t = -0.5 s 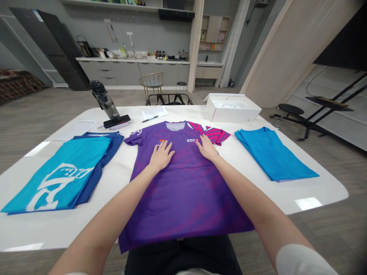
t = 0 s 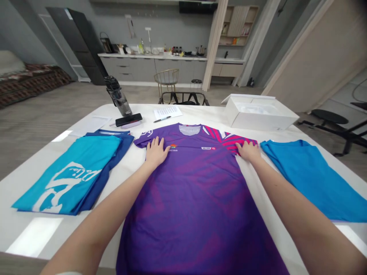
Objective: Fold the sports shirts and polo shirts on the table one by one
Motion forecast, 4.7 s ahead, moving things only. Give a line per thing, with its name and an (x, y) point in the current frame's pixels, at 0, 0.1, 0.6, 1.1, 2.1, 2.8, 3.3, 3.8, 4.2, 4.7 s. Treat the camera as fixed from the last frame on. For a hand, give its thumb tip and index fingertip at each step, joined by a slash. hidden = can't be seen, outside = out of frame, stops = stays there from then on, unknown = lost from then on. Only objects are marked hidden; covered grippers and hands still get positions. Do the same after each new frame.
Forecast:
purple sports shirt with pink-striped sleeve: (192, 177) (190, 177) (190, 173) (191, 173) (189, 171) (184, 168) (186, 169) (188, 170) (185, 168) (185, 171)
left hand: (169, 146)/(163, 138) (165, 140)/(160, 135) (156, 138)/(149, 133) (160, 135)/(152, 131) (146, 136)/(148, 131) (144, 123)/(141, 126) (132, 129)/(135, 126) (151, 136)/(149, 131) (152, 130)/(153, 127) (174, 147)/(172, 140)

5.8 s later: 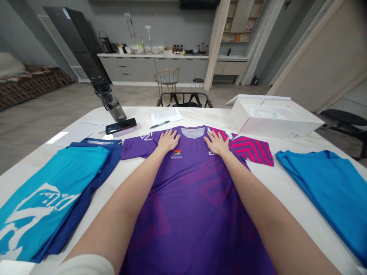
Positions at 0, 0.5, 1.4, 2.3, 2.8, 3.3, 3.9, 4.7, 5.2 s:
purple sports shirt with pink-striped sleeve: (193, 182) (195, 182) (196, 184) (202, 218) (200, 204) (197, 195) (197, 189) (195, 184) (202, 188)
left hand: (179, 135)/(176, 130) (178, 139)/(174, 133) (194, 170)/(190, 157) outside/(186, 250) (163, 248)/(162, 216) (188, 177)/(184, 162) (191, 145)/(187, 137) (232, 136)/(233, 136) unknown
right hand: (204, 137)/(208, 132) (215, 136)/(219, 133) (197, 169)/(200, 156) outside/(218, 250) (250, 236)/(257, 212) (204, 183)/(204, 167) (225, 147)/(227, 142) (256, 141)/(258, 143) (212, 125)/(215, 130)

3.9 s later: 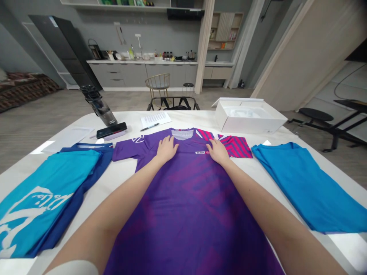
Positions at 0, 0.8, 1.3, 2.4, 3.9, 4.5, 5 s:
purple sports shirt with pink-striped sleeve: (185, 183) (183, 180) (185, 180) (174, 180) (170, 192) (169, 203) (166, 213)
left hand: (177, 144)/(174, 137) (215, 134)/(216, 135) unknown
right hand: (208, 144)/(210, 140) (235, 137)/(237, 139) (192, 125)/(196, 128) (190, 129)/(190, 130) (210, 216)/(212, 211) outside outside

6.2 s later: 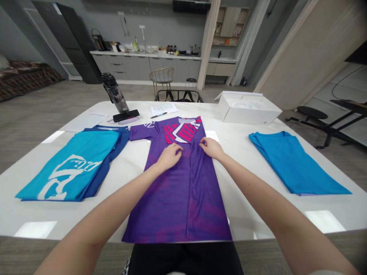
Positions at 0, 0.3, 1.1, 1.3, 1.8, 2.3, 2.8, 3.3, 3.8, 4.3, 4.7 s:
purple sports shirt with pink-striped sleeve: (181, 162) (182, 163) (180, 159) (180, 159) (178, 157) (177, 158) (182, 159) (182, 158) (183, 156) (184, 155) (187, 155)
left hand: (181, 153)/(184, 152) (173, 129)/(173, 126) (148, 125)/(151, 124) (141, 124)/(143, 125) (139, 120)/(141, 122) (170, 114)/(167, 116) (173, 124)/(177, 123) (175, 124)/(177, 124) (172, 117)/(173, 118) (170, 117)/(170, 117) (178, 125)/(178, 123)
right hand: (201, 144)/(201, 144) (198, 126)/(196, 124) (183, 118)/(182, 118) (162, 121)/(161, 121) (159, 122)/(159, 122) (173, 117)/(172, 116) (187, 131)/(193, 135) (190, 134)/(192, 135) (195, 126)/(197, 126) (196, 123)/(196, 123) (195, 125)/(196, 122)

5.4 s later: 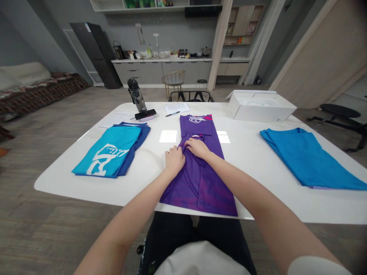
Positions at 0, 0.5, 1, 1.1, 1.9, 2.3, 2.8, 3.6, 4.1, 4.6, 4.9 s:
purple sports shirt with pink-striped sleeve: (198, 154) (199, 154) (202, 154) (203, 154) (203, 159) (204, 163) (204, 160) (203, 153) stops
left hand: (183, 154)/(182, 152) (185, 153)/(185, 154) (197, 173)/(196, 171) (197, 178)/(195, 174) (193, 197)/(190, 198) (190, 193)/(190, 197) (190, 203)/(190, 198) (194, 170)/(194, 171) (195, 137)/(195, 136) (200, 131)/(199, 133) (199, 133)/(202, 132)
right hand: (188, 146)/(186, 146) (187, 146)/(186, 146) (200, 163)/(198, 161) (198, 167)/(199, 166) (199, 187)/(201, 189) (194, 194)/(199, 188) (203, 209)/(205, 207) (210, 156)/(211, 158) (208, 124)/(211, 124) (211, 118)/(212, 118) (212, 121)/(213, 119)

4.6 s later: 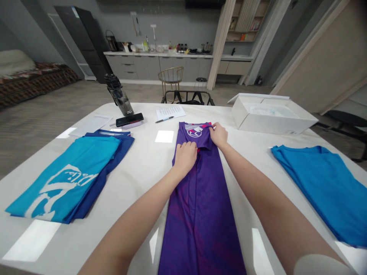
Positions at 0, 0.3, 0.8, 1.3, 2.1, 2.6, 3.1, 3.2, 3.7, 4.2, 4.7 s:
purple sports shirt with pink-striped sleeve: (198, 174) (198, 175) (198, 174) (199, 180) (199, 180) (199, 180) (199, 180) (199, 181) (199, 180) (198, 164) (198, 160)
left hand: (196, 148)/(195, 150) (194, 151)/(199, 149) (194, 160)/(192, 149) (192, 187)/(196, 178) (160, 220)/(173, 224) (166, 233)/(175, 244) (154, 267)/(168, 274) (158, 270)/(168, 274) outside (176, 187)/(174, 187) (182, 169)/(176, 172)
right hand: (211, 128)/(212, 127) (212, 132)/(213, 128) (204, 144)/(206, 136) (204, 182)/(204, 167) (231, 220)/(225, 224) (225, 233)/(222, 233) outside outside outside (230, 196)/(230, 197) (220, 173)/(226, 180)

